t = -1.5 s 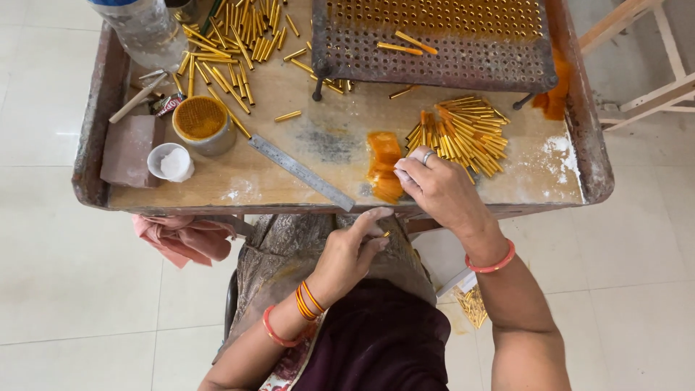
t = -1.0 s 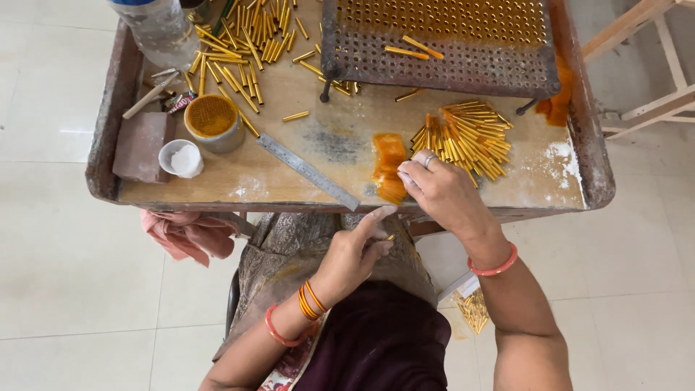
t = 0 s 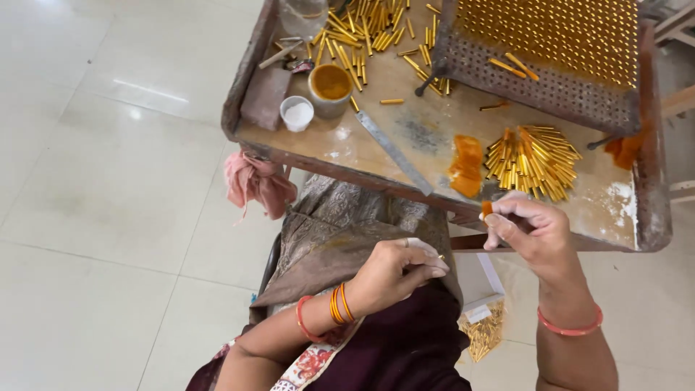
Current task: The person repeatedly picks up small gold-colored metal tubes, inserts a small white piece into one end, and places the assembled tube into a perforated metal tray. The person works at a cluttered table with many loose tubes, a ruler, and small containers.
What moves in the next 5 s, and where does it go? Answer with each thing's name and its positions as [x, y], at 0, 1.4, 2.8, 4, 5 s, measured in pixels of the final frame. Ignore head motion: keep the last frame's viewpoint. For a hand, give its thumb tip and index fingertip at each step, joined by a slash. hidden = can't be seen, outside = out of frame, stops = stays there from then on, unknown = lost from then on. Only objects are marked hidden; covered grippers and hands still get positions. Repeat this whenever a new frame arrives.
gold metal tube: [440, 257] [430, 255] [434, 232] hidden [480, 240]
small orange sheet piece: [486, 207] [447, 255] [447, 235] hidden [465, 240]
left hand: [438, 273]/[441, 266] [427, 237]/[434, 243] [426, 235]/[430, 226] [414, 220]/[439, 237] [445, 246]/[445, 241]
right hand: [492, 221]/[489, 214] [437, 251]/[448, 241] [446, 234]/[451, 227] [479, 193]/[488, 189] [497, 241]/[491, 237]

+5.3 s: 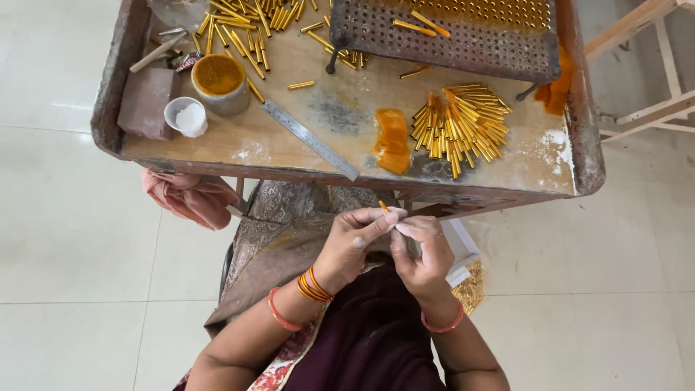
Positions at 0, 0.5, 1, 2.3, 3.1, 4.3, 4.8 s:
small orange sheet piece: [382, 204] [391, 216] [395, 218] [364, 216] hidden hidden hidden
wooden table drawer: hidden hidden hidden hidden [453, 197] [466, 209] [466, 209]
left hand: [390, 221]/[400, 215] [385, 229]/[390, 223] [391, 235]/[397, 220] [373, 222]/[376, 218] [382, 216]/[387, 217] stops
right hand: [397, 229]/[407, 225] [399, 217]/[398, 215] [401, 211]/[399, 214] [436, 210]/[441, 202] [446, 219]/[450, 201] [461, 209]/[463, 208] [458, 214]/[460, 204]

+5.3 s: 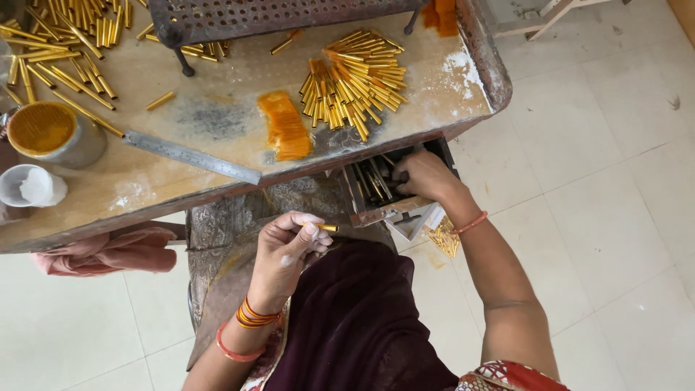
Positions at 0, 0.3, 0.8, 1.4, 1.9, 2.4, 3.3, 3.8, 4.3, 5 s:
gold metal tube: [326, 227] [324, 227] [325, 228] [327, 229] [322, 229] [316, 233] [299, 237] [327, 223] [333, 216] [293, 189]
wooden table drawer: [400, 184] [400, 184] [400, 184] [400, 184] [400, 184] [400, 184] [404, 202] [410, 179] [388, 182] hidden
short dark metal cylinder: hidden [405, 176] [407, 175] [415, 175] [403, 171] [322, 195] [253, 176] stops
left hand: [311, 226]/[317, 223] [312, 227]/[317, 224] [311, 228]/[317, 225] [312, 227]/[318, 225] [308, 227]/[314, 224] [299, 234]/[305, 233] [288, 248]/[289, 241] [316, 232]/[316, 226] [321, 225]/[326, 217] [294, 242]/[300, 236]
right hand: [403, 191]/[398, 178] [409, 186]/[408, 171] [406, 184]/[402, 169] [404, 184]/[404, 173] [405, 181]/[409, 168] [340, 196]/[330, 185] [404, 235]/[404, 230] [422, 191]/[427, 188] [355, 229]/[354, 190] [292, 192]/[289, 181]

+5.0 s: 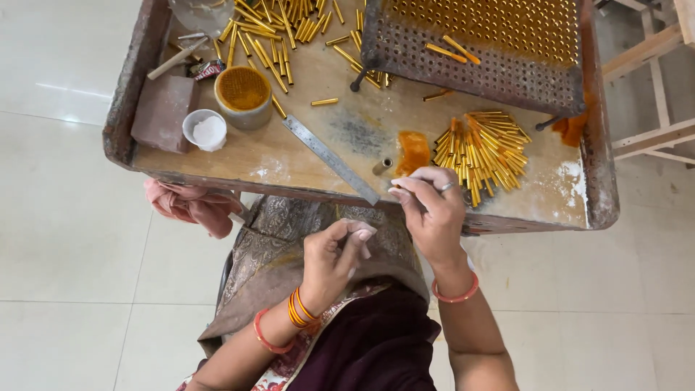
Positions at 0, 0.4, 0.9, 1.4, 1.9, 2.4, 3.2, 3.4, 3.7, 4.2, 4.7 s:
gold metal tube: [397, 187] [410, 213] [417, 216] [420, 188] [419, 153] [392, 161] hidden hidden hidden hidden [418, 228]
small orange sheet piece: hidden [396, 219] [399, 223] hidden hidden hidden hidden hidden hidden hidden [403, 231]
left hand: [366, 233]/[372, 231] [394, 239]/[385, 212] [389, 236]/[386, 229] [360, 204]/[359, 198] [324, 184]/[326, 178] [334, 172]/[333, 159] [361, 153]/[365, 139] [367, 215]/[384, 223] [377, 236]/[402, 250] [387, 236]/[412, 253] [401, 234]/[406, 214]
right hand: [393, 189]/[399, 179] [422, 208]/[419, 202] [431, 210]/[431, 206] [409, 186]/[420, 180] [410, 157]/[420, 148] [381, 172]/[391, 155] [385, 166]/[402, 151] [380, 169]/[396, 155] [378, 173]/[395, 161] [401, 161]/[410, 149] [436, 226]/[435, 224]

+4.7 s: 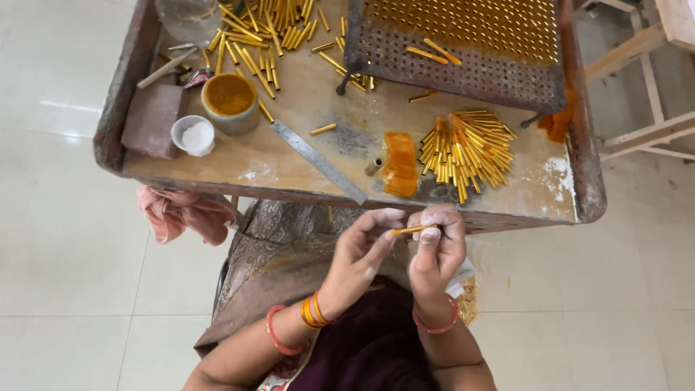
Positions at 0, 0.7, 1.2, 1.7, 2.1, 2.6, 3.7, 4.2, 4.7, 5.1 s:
gold metal tube: [412, 229] [409, 230] [385, 237] [385, 245] [377, 227] [380, 211] [380, 223] [398, 229] hidden hidden
small orange sheet piece: [396, 232] [391, 227] [372, 230] [370, 223] [368, 218] [370, 203] [369, 216] [388, 222] hidden hidden
gold metal tube: [324, 129] [324, 129] [324, 129] [324, 129] [324, 129] [324, 129] [324, 129] [324, 129] [324, 129] [360, 175]
left hand: [394, 236]/[399, 215] [390, 243]/[383, 218] [366, 238]/[364, 220] [369, 233]/[372, 233] [324, 208]/[320, 185] [353, 217]/[341, 187] [353, 223]/[349, 198] [360, 201]/[370, 196] [342, 138]/[338, 120] [339, 127]/[337, 122]
right hand: [429, 227]/[428, 224] [429, 234]/[433, 229] [387, 248]/[391, 231] [384, 257]/[384, 236] [382, 238]/[382, 224] [385, 224]/[385, 207] [386, 234]/[385, 221] [406, 239]/[403, 229] [465, 172]/[475, 162] [421, 173]/[422, 162]

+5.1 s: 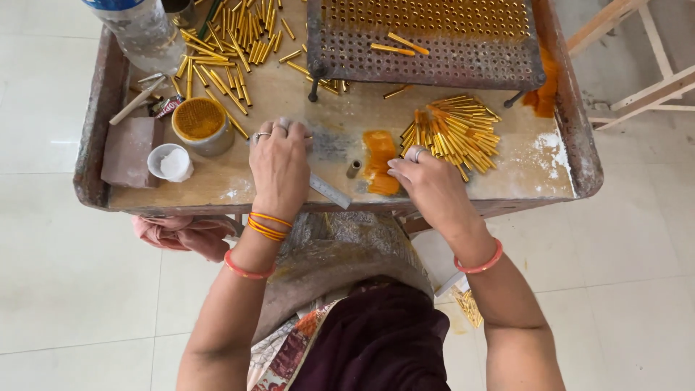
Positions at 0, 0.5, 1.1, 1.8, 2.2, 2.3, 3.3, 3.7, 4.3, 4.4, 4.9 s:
gold metal tube: [338, 184] [385, 237] [357, 231] [356, 234] [355, 236] [358, 239] [357, 241] [361, 244] [366, 250] [344, 268] [389, 242]
small orange sheet piece: hidden hidden hidden [369, 248] [394, 241] [396, 236] [367, 238] hidden hidden hidden hidden
left hand: [305, 140]/[303, 136] [381, 243]/[381, 205] [351, 251]/[361, 238] [358, 235]/[365, 237] [351, 241]/[349, 225] [350, 244]/[345, 227] [354, 245]/[351, 236] [352, 242]/[346, 235] [365, 230]/[389, 237] [381, 249]/[390, 242] [377, 254]/[368, 241]
right hand: [394, 175]/[393, 165] [392, 177]/[395, 170] [392, 175]/[396, 168] [365, 269]/[369, 235] [389, 239]/[389, 234] [394, 236]/[392, 232] [369, 244]/[366, 230] [357, 240]/[359, 220] [376, 248]/[375, 239] [348, 263]/[353, 256] [398, 239]/[397, 235]

